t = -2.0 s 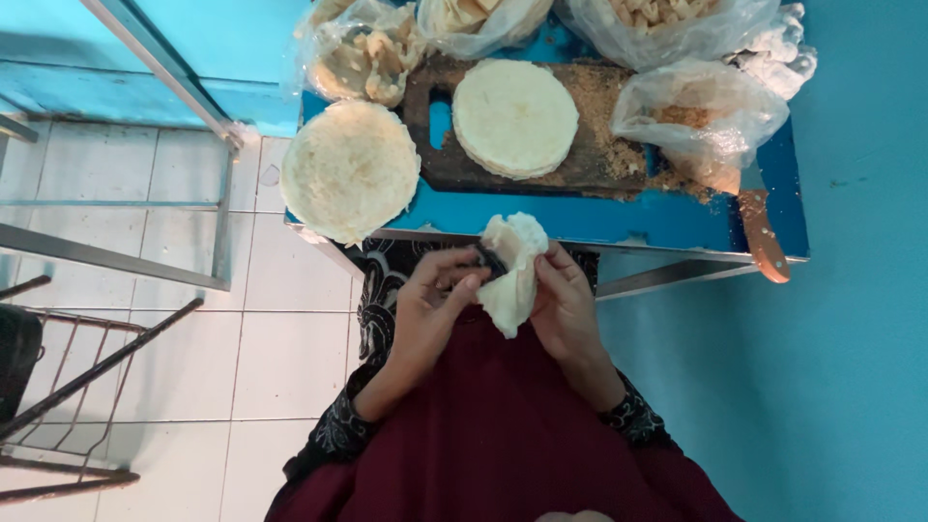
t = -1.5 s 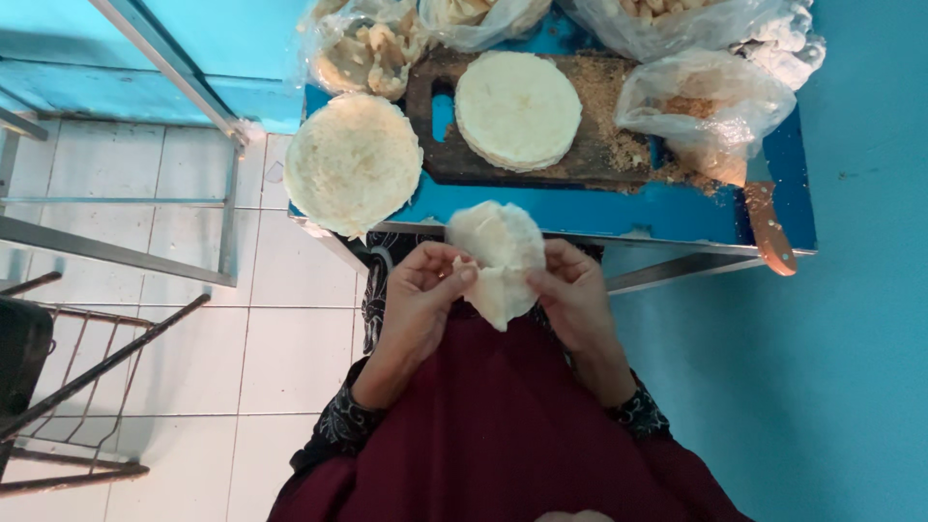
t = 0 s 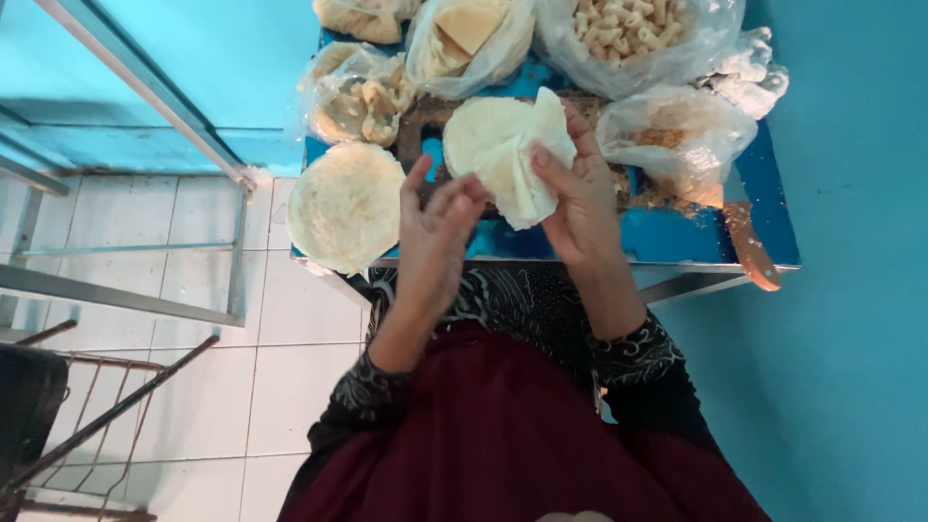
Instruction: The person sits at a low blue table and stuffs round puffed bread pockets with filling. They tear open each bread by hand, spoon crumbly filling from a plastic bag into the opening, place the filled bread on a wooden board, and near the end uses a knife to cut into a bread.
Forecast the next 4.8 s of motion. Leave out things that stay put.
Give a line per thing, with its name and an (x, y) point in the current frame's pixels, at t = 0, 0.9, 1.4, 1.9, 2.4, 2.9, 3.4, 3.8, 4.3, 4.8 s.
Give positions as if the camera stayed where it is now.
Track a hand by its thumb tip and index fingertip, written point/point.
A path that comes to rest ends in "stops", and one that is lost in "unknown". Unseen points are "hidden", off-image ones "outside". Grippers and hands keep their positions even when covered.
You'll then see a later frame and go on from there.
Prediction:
thin round pastry sheet: (528, 162) (504, 168) (561, 188) (590, 148) (500, 127) (502, 112) (513, 133) (493, 121) (497, 142) (470, 165)
folded thin pastry sheet: (510, 174) (481, 173) (437, 186) (293, 217) (318, 225) (362, 118) hidden hidden hidden hidden
left hand: (462, 199)/(434, 157) (475, 179)/(448, 136) (397, 171)/(381, 129) (279, 201)/(252, 164) (309, 212)/(290, 179) (399, 134)/(386, 93) (467, 114)/(449, 102) (465, 144)/(463, 139) (456, 170)/(455, 167) (460, 160)/(499, 108)
right hand: (534, 155)/(553, 105) (513, 188)/(533, 112) (585, 217)/(583, 104) (604, 125)/(588, 53) (500, 157)/(452, 136) (520, 91)/(518, 80) (551, 89)/(552, 78) (536, 141)/(527, 138) (551, 183)/(531, 172) (533, 136)/(494, 122)

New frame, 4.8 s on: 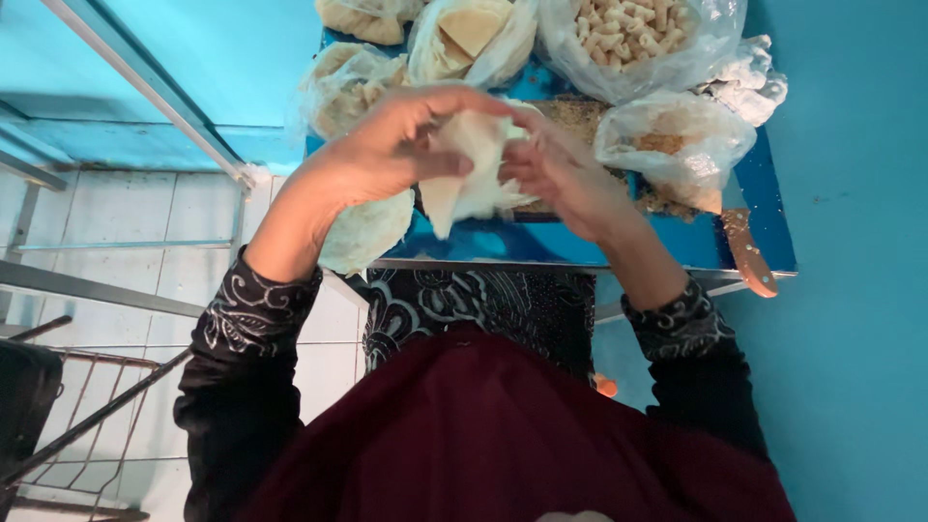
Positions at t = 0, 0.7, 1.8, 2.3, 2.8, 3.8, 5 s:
thin round pastry sheet: (470, 167) (512, 160) (509, 144) stops
stack of round pastry sheets: (349, 215) (349, 215) (349, 215) (349, 215) (349, 215) (340, 192) (533, 178)
left hand: (461, 162)/(499, 112) (484, 139)/(500, 77) (523, 175)/(525, 118) (526, 179)/(522, 117) (497, 142)/(491, 86) (319, 201)/(277, 146) (517, 166)/(516, 145)
right hand: (531, 140)/(494, 125) (539, 124)/(541, 99) (538, 192)/(552, 180) (580, 185)/(589, 183) (636, 203)/(624, 192) (570, 189)/(592, 166) (558, 153)/(556, 165)

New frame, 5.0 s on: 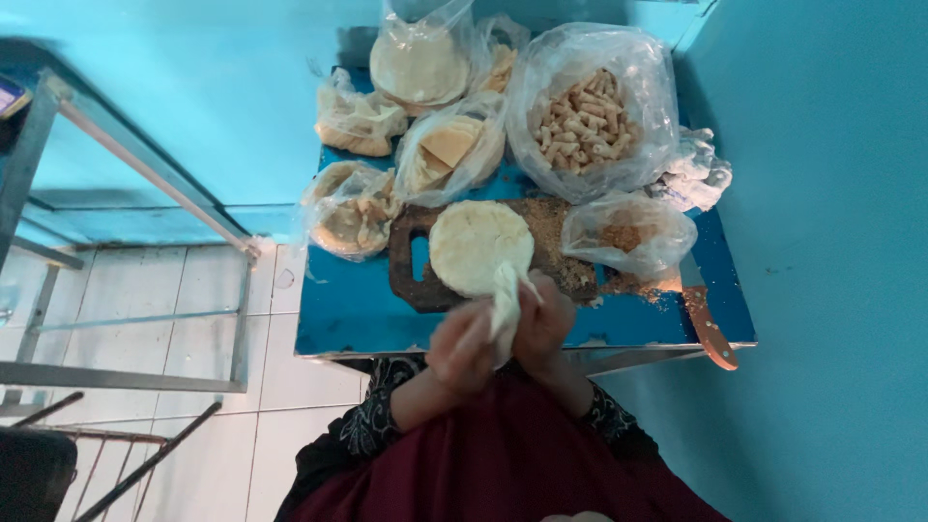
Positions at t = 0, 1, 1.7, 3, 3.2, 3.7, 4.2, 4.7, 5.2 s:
stack of round pastry sheets: (503, 310) (450, 295) (466, 255) (448, 269) (452, 266) (452, 276) (462, 274) (458, 275) (441, 277)
left hand: (487, 313)/(484, 297) (363, 291)/(437, 212) (419, 258)/(445, 191) (433, 279)/(442, 265) (442, 290)/(440, 267) (434, 276)/(434, 257) (474, 299)/(459, 275) (466, 297)/(446, 285) (440, 288)/(424, 277)
right hand: (523, 288)/(524, 293) (449, 333)/(451, 318) (469, 298)/(475, 282) (481, 268)/(475, 263) (467, 284)/(475, 270) (484, 272)/(508, 251) (481, 286)/(490, 275) (472, 284)/(479, 260) (486, 274)/(481, 246)

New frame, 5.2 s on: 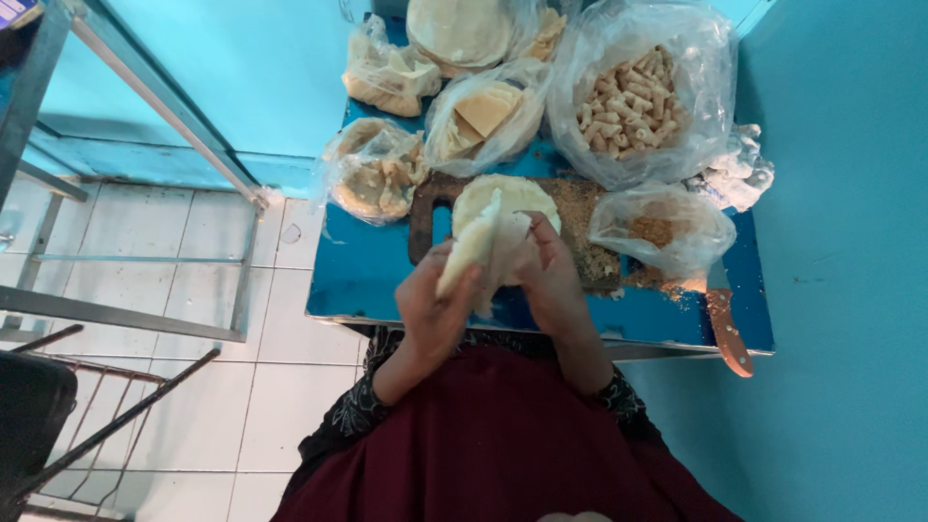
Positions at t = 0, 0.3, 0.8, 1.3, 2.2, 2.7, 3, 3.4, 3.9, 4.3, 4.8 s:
stack of round pastry sheets: (470, 249) (452, 251) (335, 242) (334, 255) (455, 255) (457, 242) (454, 240) (466, 245) (469, 242) (480, 243) (493, 244)
thin round pastry sheet: (508, 258) (518, 260) (600, 218) (496, 221) (504, 218) stops
left hand: (470, 261)/(454, 247) (419, 235)/(424, 236) (292, 255)/(300, 249) (292, 259)/(304, 263) (428, 277)/(453, 255) (435, 262)/(462, 244) (438, 260)/(456, 232) (452, 264)/(475, 253) (461, 267)/(479, 252) (477, 271)/(485, 248) (498, 283)/(494, 271)
right hand: (516, 251)/(514, 221) (540, 240)/(525, 222) (626, 189)/(623, 179) (506, 256)/(493, 237) (462, 288)/(473, 267) (479, 275)/(475, 259) (466, 281)/(474, 264) (485, 269)/(487, 255) (479, 288)/(490, 261) (491, 275)/(499, 253) (510, 271)/(513, 263)

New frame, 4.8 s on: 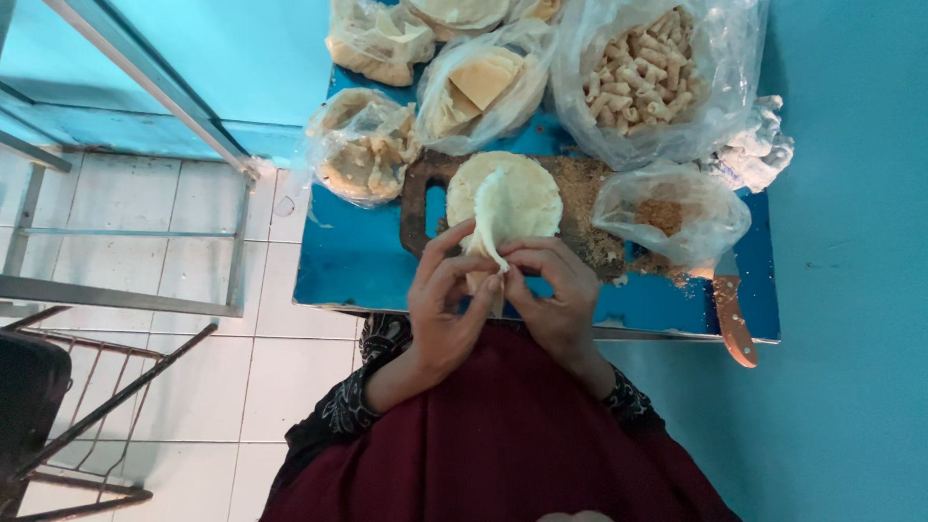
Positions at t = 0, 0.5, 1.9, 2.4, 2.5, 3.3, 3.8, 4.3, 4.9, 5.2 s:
stack of round pastry sheets: (489, 235) (493, 249) (481, 249) (462, 264) (471, 267) (284, 235) (340, 249) (345, 245) (437, 246) (446, 243)
thin round pastry sheet: hidden hidden hidden hidden hidden (642, 216) (492, 201) stops
left hand: (494, 277)/(489, 264) (487, 274)/(488, 272) (452, 259)/(448, 246) (423, 270)/(422, 254) (435, 284)/(432, 264) (232, 260)/(247, 221) (288, 255)/(303, 248) (292, 250)/(309, 229) (419, 257)/(429, 240) (420, 253)/(440, 244)
right hand: (507, 264)/(510, 257) (526, 261)/(521, 259) (530, 261)/(537, 231) (523, 260)/(488, 226) (524, 259)/(491, 220) (676, 196)/(658, 179) (497, 245)/(480, 226) (495, 265)/(480, 242) (449, 271)/(455, 250) (459, 273)/(462, 255)

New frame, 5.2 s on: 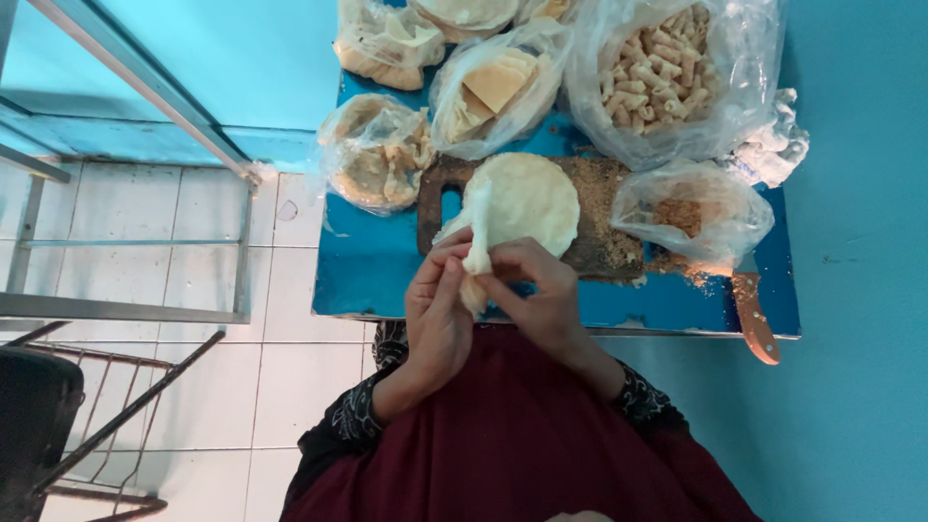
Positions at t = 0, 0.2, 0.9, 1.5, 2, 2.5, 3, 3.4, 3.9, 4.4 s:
stack of round pastry sheets: (473, 249) (474, 255) (474, 248) (474, 250) (486, 263) (472, 266) (463, 274) (459, 276) (477, 277) (486, 289)
left hand: (447, 260)/(467, 250) (447, 262)/(467, 248) (477, 260)/(480, 241) (473, 265)/(479, 253) (465, 265)/(472, 251) (448, 258)/(441, 253) (414, 266)/(410, 267) (411, 288)/(399, 285) (482, 278)/(456, 254) (472, 264)/(463, 253)
right hand: (486, 279)/(489, 260) (494, 267)/(488, 255) (510, 263)/(500, 250) (493, 283)/(496, 274) (523, 256)/(526, 237) (530, 250)/(529, 236) (549, 238)/(525, 217) (526, 255)/(514, 214) (496, 276)/(490, 255) (512, 267)/(502, 255)

